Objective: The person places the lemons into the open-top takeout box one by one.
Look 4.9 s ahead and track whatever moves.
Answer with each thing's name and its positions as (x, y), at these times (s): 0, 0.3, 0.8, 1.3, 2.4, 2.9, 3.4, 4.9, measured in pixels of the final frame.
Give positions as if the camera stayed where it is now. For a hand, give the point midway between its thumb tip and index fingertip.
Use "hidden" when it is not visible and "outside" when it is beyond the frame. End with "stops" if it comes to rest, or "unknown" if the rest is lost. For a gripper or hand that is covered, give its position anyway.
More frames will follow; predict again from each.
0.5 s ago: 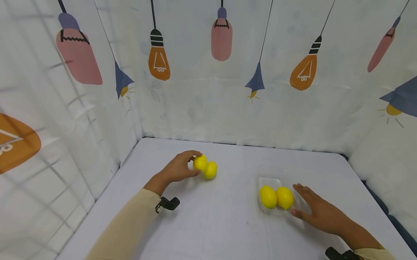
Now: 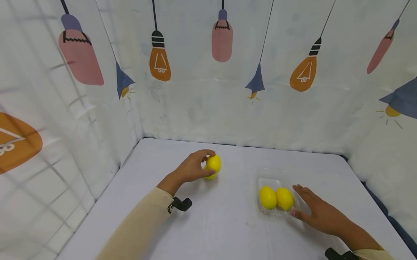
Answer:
yellow lemon: (214, 164) (222, 164) (234, 168) (244, 171) (262, 174) (269, 177) (273, 179) (276, 182)
left hand: (208, 165) (217, 166) (230, 170) (240, 171) (259, 175) (267, 178) (270, 180) (251, 176)

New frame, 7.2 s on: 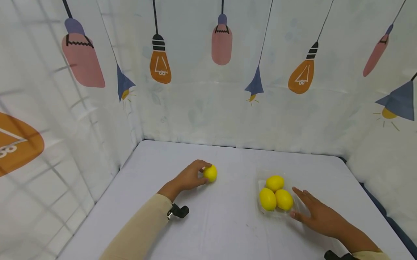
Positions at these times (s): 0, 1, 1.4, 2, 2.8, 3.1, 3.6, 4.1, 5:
yellow lemon: (210, 173) (216, 172) (227, 173) (243, 175) (258, 174) (261, 174) (265, 177) (266, 178) (265, 183)
left hand: (203, 175) (211, 174) (223, 175) (239, 177) (254, 176) (258, 176) (262, 179) (264, 179) (262, 184)

